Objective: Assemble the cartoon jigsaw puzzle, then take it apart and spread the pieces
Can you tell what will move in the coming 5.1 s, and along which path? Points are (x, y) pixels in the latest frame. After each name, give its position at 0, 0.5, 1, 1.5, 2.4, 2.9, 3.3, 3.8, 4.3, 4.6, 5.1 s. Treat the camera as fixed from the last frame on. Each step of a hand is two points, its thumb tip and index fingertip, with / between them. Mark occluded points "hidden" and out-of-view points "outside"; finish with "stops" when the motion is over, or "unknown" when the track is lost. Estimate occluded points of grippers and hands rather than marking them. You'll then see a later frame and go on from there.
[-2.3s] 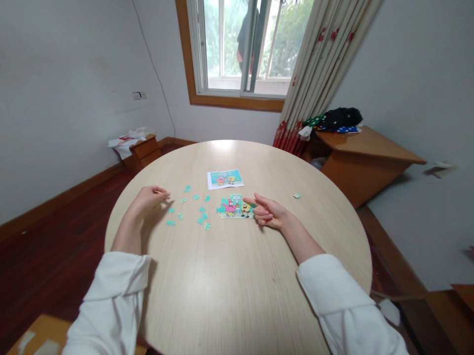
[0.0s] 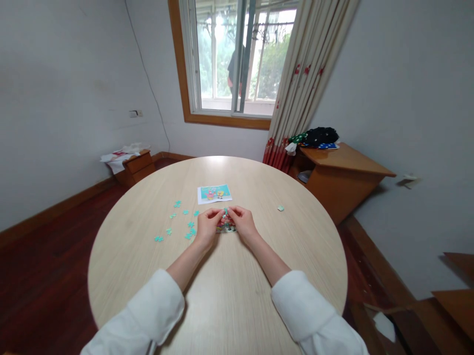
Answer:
turquoise puzzle piece: (226, 211) (258, 201) (248, 205) (239, 213) (233, 220) (231, 221) stops
left hand: (228, 210)/(225, 212) (237, 236)/(236, 221) (241, 243)/(234, 225) (244, 252)/(237, 233) (245, 255)/(236, 234) unknown
right hand: (224, 209)/(225, 211) (257, 195)/(259, 202) (246, 202)/(248, 205) (237, 211)/(239, 210) (232, 221)/(230, 222) (230, 223)/(229, 224) (230, 224)/(230, 224) (231, 225)/(231, 223) (238, 210)/(239, 210) stops

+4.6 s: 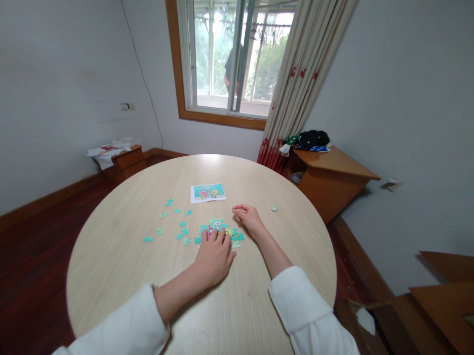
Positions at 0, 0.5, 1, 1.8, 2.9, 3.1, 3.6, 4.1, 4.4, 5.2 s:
left hand: (234, 250)/(230, 239) (239, 249)/(233, 227) (240, 254)/(230, 232) (237, 246)/(232, 231) (235, 244)/(232, 235) (235, 244)/(232, 235) (176, 206)/(176, 211) (163, 218)/(159, 219) (162, 219)/(160, 220) (176, 213)/(178, 208)

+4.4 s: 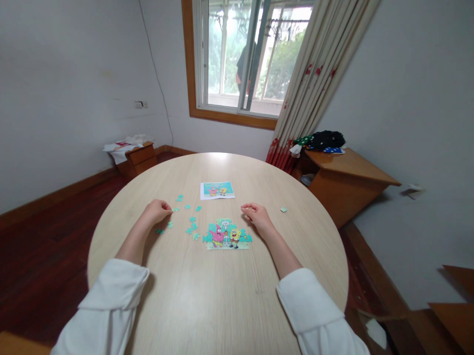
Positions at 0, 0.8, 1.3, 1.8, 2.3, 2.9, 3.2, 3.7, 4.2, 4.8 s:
left hand: (172, 213)/(170, 214) (185, 208)/(188, 203) (184, 209)/(187, 208) (193, 218)/(193, 218) (190, 216)/(191, 217) (191, 219)/(187, 221) (172, 199)/(177, 199) (179, 205)/(183, 207) (178, 202)/(182, 204) (183, 210)/(185, 210)

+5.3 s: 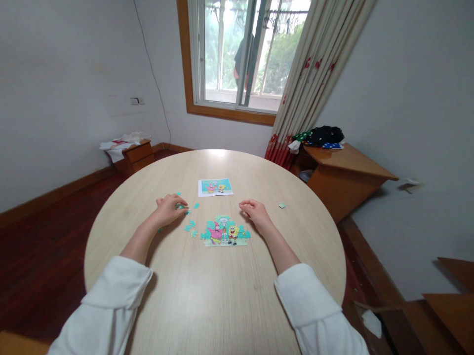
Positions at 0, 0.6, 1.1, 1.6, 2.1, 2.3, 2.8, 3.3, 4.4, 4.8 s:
turquoise puzzle piece: (187, 212) (187, 212) (187, 211) (191, 205) (195, 203) (188, 203) (188, 209) (188, 215) stops
left hand: (187, 209)/(187, 208) (190, 214)/(188, 213) (189, 214)/(188, 213) (194, 209)/(192, 209) (197, 204)/(198, 201) (190, 203)/(190, 203) unknown

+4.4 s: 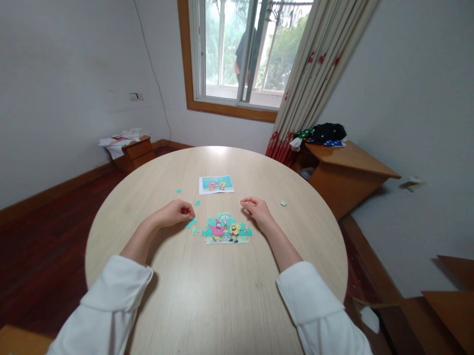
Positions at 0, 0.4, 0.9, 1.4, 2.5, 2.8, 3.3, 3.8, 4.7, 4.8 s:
left hand: (192, 219)/(192, 220) (190, 228)/(187, 225) (188, 214)/(183, 217) (168, 201)/(170, 202) (173, 208)/(172, 205) (174, 209)/(173, 205) (170, 209)/(173, 204) (165, 208)/(171, 203) stops

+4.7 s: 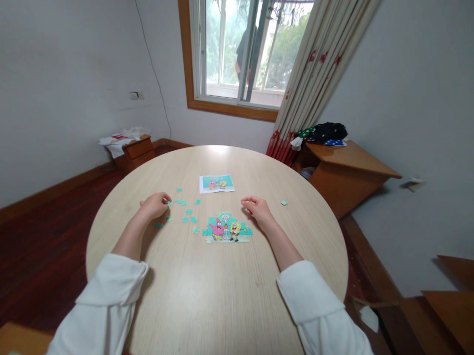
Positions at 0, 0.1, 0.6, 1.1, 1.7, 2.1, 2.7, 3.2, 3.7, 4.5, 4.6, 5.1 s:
turquoise puzzle piece: (158, 225) (158, 225) (158, 225) (161, 225) (161, 225) (162, 224) (212, 208) (221, 211) (240, 216) stops
left hand: (165, 208)/(170, 202) (165, 207)/(169, 203) (168, 208)/(165, 206) (162, 228)/(161, 225) (157, 228)/(157, 226) (160, 228)/(156, 226) (215, 207)/(210, 206) (225, 214)/(218, 212) (214, 207)/(214, 207) stops
right hand: (241, 203)/(242, 202) (242, 203)/(242, 202) (241, 202)/(242, 202) (241, 203)/(243, 202) (241, 203)/(242, 203) (241, 203)/(242, 203) (242, 201)/(242, 201) (220, 215)/(217, 210) (238, 214)/(237, 212) (235, 220)/(234, 218) stops

